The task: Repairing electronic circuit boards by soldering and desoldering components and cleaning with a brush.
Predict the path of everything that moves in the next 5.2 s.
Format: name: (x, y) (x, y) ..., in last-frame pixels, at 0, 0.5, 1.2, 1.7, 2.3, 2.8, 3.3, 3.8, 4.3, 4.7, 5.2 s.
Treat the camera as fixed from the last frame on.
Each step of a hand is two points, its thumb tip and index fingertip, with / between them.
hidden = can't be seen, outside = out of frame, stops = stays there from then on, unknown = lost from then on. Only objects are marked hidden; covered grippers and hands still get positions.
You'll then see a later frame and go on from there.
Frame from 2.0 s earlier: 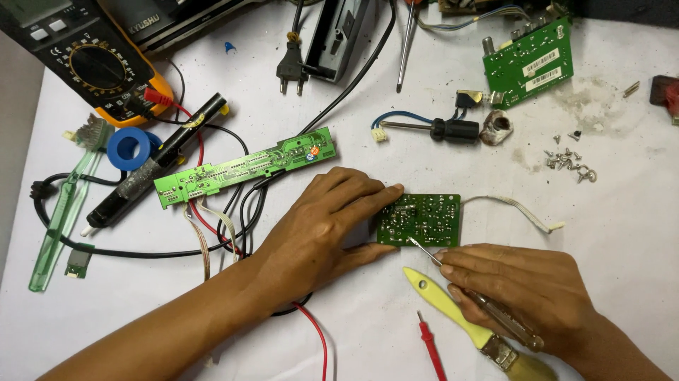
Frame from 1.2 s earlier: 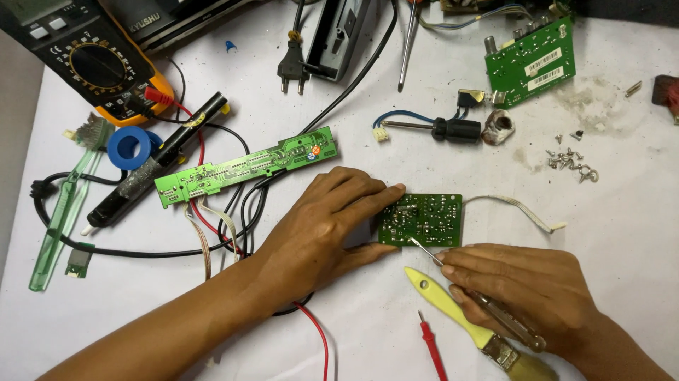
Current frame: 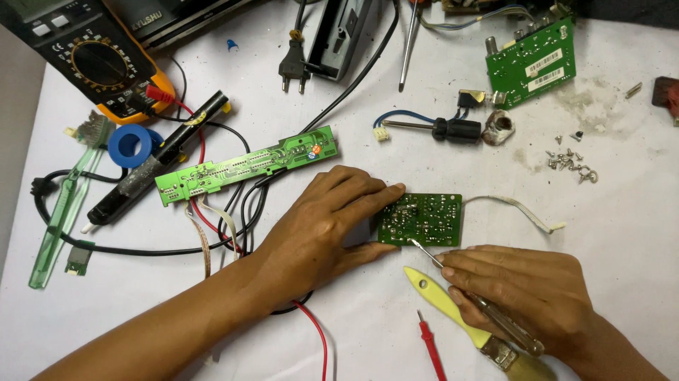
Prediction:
small green circuit board with white cable: (420, 219) (420, 220) (420, 220) (420, 208) stops
left hand: (400, 247)/(404, 188) (400, 248)/(404, 188) (402, 248)/(404, 187) (416, 249)/(389, 203) (418, 242)/(388, 210) stops
right hand: (444, 289)/(446, 275) (445, 290)/(445, 274) (450, 288)/(449, 274) (455, 282)/(457, 273) (449, 282)/(456, 269) (456, 276)/(458, 268) (452, 277)/(456, 269) (451, 279)/(455, 270) (456, 280)/(459, 275) (452, 281)/(454, 273) (448, 281)/(455, 274)

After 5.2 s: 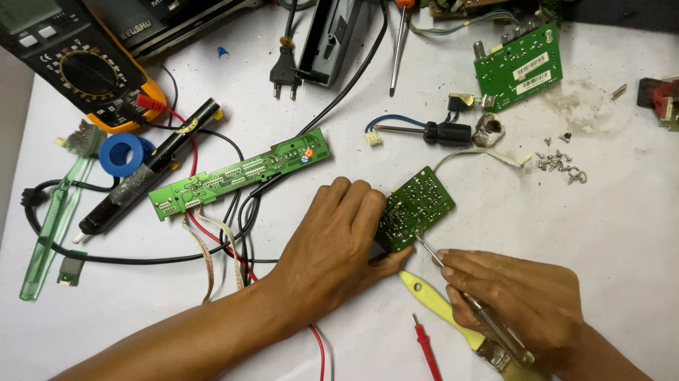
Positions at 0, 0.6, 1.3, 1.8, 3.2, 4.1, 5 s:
small green circuit board with white cable: (414, 208) (414, 209) (414, 210) (414, 210) (397, 217) (396, 224) (396, 225)
clear-handled tester screwdriver: (474, 300) (472, 297) (477, 301) (478, 296) (493, 292) (479, 301) (473, 302)
left hand: (412, 245)/(381, 214) (412, 247)/(380, 215) (412, 246)/(380, 216) (412, 245)/(380, 215) (387, 257)/(381, 184) (388, 249)/(404, 191) (388, 251)/(402, 192)
right hand: (441, 284)/(447, 277) (446, 280)/(447, 274) (448, 280)/(451, 277) (452, 277)/(449, 271) (462, 280)/(464, 267) (446, 293)/(447, 283) (435, 290)/(438, 282)

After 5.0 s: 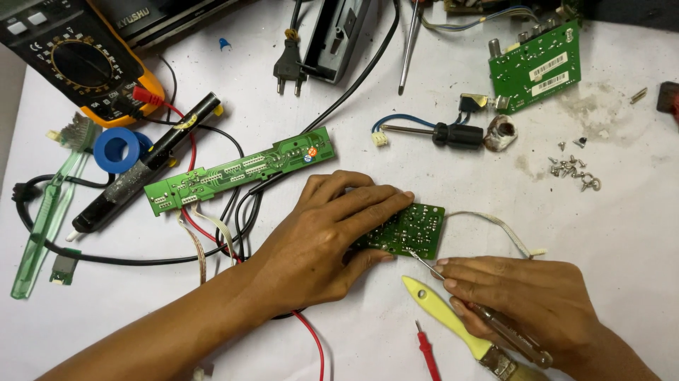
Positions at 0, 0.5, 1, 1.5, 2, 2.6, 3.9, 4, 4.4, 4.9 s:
clear-handled tester screwdriver: (481, 310) (484, 309) (483, 308) (496, 305) (484, 305) (481, 303) (480, 303) (484, 306) (478, 304) (478, 304)
right hand: (441, 295)/(445, 289) (453, 301)/(446, 292) (451, 298)/(448, 292) (459, 298)/(455, 288) (452, 296)/(443, 289) (450, 293)/(443, 286) (457, 296)/(445, 286) (453, 296)/(444, 287) (455, 300)/(443, 287) (461, 304)/(444, 286)

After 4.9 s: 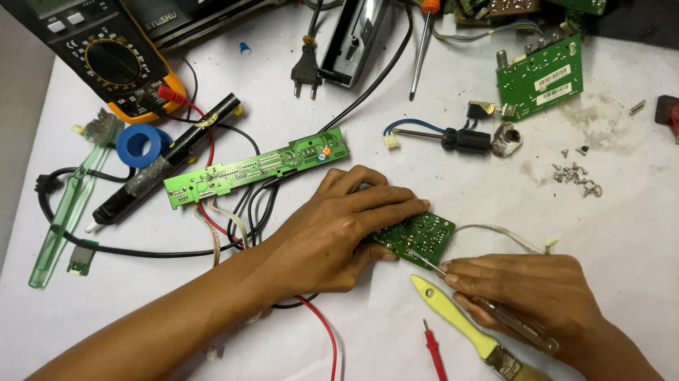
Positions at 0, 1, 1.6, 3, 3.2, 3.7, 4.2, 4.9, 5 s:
clear-handled tester screwdriver: (484, 302) (480, 297) (484, 300) (511, 289) (521, 275) (513, 266) (510, 279) stops
left hand: (394, 258)/(428, 205) (393, 257)/(427, 204) (393, 257)/(427, 204) (413, 264)/(419, 205) stops
right hand: (467, 301)/(451, 284) (465, 300)/(451, 281) (456, 296)/(450, 284) (464, 292)/(479, 265) (469, 269)/(476, 257) (467, 259)/(468, 252) (459, 268)/(463, 257) stops

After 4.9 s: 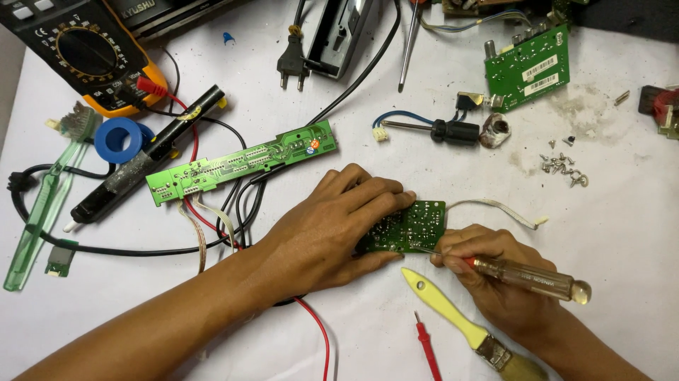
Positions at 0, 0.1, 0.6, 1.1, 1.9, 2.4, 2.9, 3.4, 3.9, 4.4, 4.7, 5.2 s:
clear-handled tester screwdriver: (501, 271) (503, 269) (504, 262) (503, 266) (507, 262) (502, 278) (490, 303) (513, 279) (493, 300) (504, 319) (537, 298) (514, 273)
right hand: (452, 259)/(451, 251) (453, 259)/(452, 249) (453, 257)/(454, 247) (452, 258)/(454, 248) (458, 256)/(462, 245) (448, 265)/(454, 256) (436, 276)/(442, 269) (463, 259)/(465, 252) (440, 273)/(446, 262) (447, 287)/(438, 286) (484, 268)/(481, 260) (462, 258)/(470, 253)

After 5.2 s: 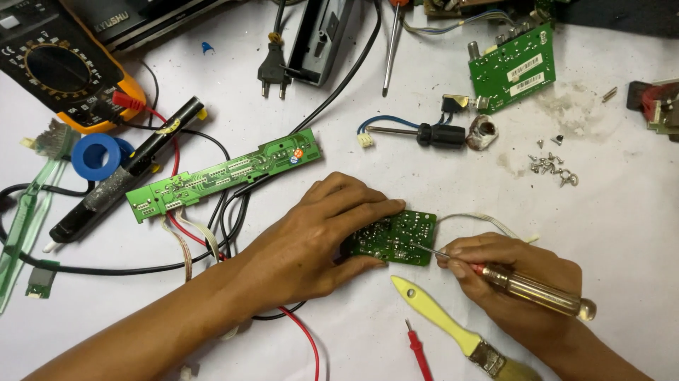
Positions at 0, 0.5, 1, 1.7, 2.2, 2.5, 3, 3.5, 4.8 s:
clear-handled tester screwdriver: (504, 278) (500, 286) (502, 280) (506, 276) (500, 283) (500, 282) (502, 281) (490, 305) (494, 292)
right hand: (452, 264)/(460, 259) (446, 276)/(457, 264) (451, 271)/(456, 259) (451, 263)/(459, 259) (445, 266)/(454, 265) (447, 267)/(455, 264) (446, 267)/(454, 264) (436, 275)/(433, 271) (439, 267)/(449, 271)

